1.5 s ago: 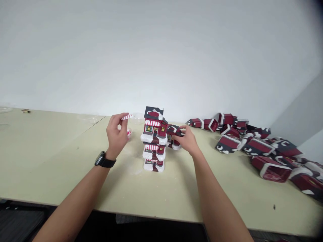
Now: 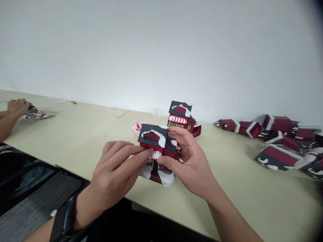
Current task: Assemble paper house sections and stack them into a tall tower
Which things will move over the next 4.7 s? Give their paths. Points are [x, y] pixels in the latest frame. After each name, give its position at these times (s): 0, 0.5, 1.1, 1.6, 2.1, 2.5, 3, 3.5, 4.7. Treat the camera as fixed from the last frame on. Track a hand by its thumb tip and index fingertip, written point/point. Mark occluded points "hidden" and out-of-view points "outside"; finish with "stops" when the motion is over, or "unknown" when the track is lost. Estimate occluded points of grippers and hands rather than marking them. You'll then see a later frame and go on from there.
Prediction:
red snowy model house: [158, 152] [159, 145] [159, 144] [156, 145] [156, 146] [156, 147] [152, 152] [157, 154] [187, 94]
red and white striped awning: [156, 155] [152, 152] [148, 153] [141, 151] [144, 151] [144, 151] [145, 155] [151, 156] [184, 93]
left hand: [143, 157]/[157, 154] [151, 154]/[150, 150] [151, 155]/[146, 154] [147, 152]/[140, 149] [147, 149]/[140, 153] [148, 147]/[141, 153] [150, 158]/[141, 139] [159, 156]/[152, 138] [192, 87]/[186, 86]
right hand: [155, 157]/[164, 131] [154, 152]/[166, 129] [152, 154]/[168, 132] [149, 155]/[167, 133] [147, 158]/[165, 135] [148, 157]/[164, 134] [150, 162]/[164, 134] [156, 160]/[168, 135] [184, 125]/[186, 120]

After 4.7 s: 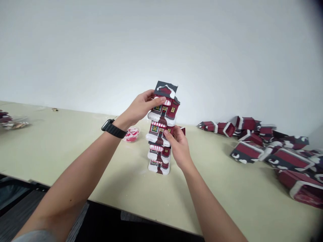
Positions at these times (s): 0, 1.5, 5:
left hand: [166, 97]/[164, 95] [153, 100]/[160, 101] [122, 127]/[125, 127]

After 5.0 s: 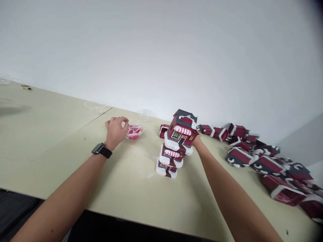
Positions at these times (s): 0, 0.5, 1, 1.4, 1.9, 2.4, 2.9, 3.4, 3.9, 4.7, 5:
red snowy model house: hidden hidden [190, 144] [191, 146] [195, 149] [192, 148] [191, 149] [194, 146] [208, 141] [230, 151] [218, 161]
red and white striped awning: hidden hidden hidden hidden hidden hidden hidden [139, 112] [148, 129] [131, 182] [148, 184]
left hand: [127, 123]/[129, 124] [125, 130]/[131, 129] unknown

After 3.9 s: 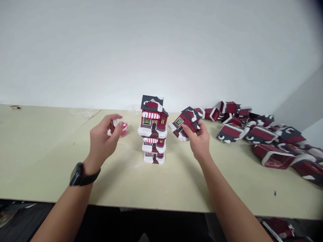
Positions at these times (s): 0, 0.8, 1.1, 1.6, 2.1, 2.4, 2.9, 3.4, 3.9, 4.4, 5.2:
red snowy model house: [186, 124] [195, 128] [185, 139] [197, 137] [189, 139] [188, 139] [188, 143] [181, 153] [178, 155] [175, 77] [159, 70]
red and white striped awning: [118, 123] [118, 175] [124, 173] [180, 148] [180, 144] [181, 144] [181, 145] [176, 157] [172, 156] [168, 77] [157, 72]
left hand: [121, 125]/[121, 122] [124, 180]/[119, 170] [130, 179]/[122, 167] [192, 157]/[182, 137] [189, 151]/[181, 134] [190, 151]/[182, 133] [181, 144]/[174, 134] [183, 156]/[172, 130] [183, 159]/[168, 132] [183, 79]/[176, 64] [165, 67]/[162, 49]
right hand: [184, 125]/[190, 121] [196, 131]/[197, 125] [182, 146]/[186, 128] [182, 150]/[199, 130] [179, 152]/[197, 130] [177, 154]/[197, 130] [179, 155]/[191, 132] [181, 164]/[182, 138] [178, 167]/[178, 138] [176, 82]/[175, 69] [162, 72]/[166, 60]

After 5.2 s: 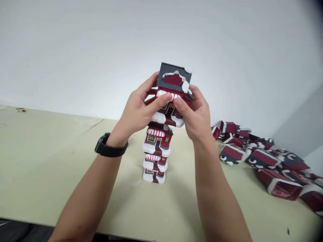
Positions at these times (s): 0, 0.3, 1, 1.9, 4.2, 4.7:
red snowy model house: [171, 95] [166, 100] [159, 109] [163, 110] stops
red and white striped awning: [169, 96] [164, 99] [155, 107] [162, 109] [157, 110] [157, 110]
left hand: [178, 95]/[174, 78] [172, 98]/[166, 80] [162, 109]/[158, 97] [167, 110]/[164, 94] [128, 113]/[124, 114] [124, 137]/[117, 133]
right hand: [174, 98]/[176, 85] [170, 99]/[171, 91] [160, 108]/[164, 103] [169, 107]/[168, 98] unknown

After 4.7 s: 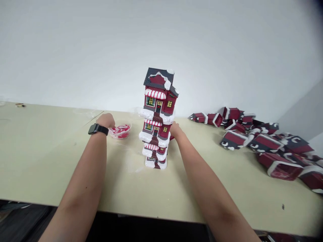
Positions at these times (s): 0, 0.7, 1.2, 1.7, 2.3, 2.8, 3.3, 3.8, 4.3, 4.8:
red snowy model house: [159, 95] [159, 95] [159, 95] [159, 95] [154, 84] [32, 121] outside [17, 152] outside outside
red and white striped awning: [155, 94] [155, 94] [155, 94] [155, 94] [149, 83] [38, 120] outside hidden hidden hidden
red snowy model house: hidden [191, 99] [211, 147] [197, 170] [198, 170] [199, 170] [200, 171] stops
red and white striped awning: hidden [112, 122] [95, 170] hidden hidden hidden hidden hidden hidden hidden
left hand: [124, 127]/[116, 123] [115, 121]/[115, 128] [97, 158]/[99, 166] unknown

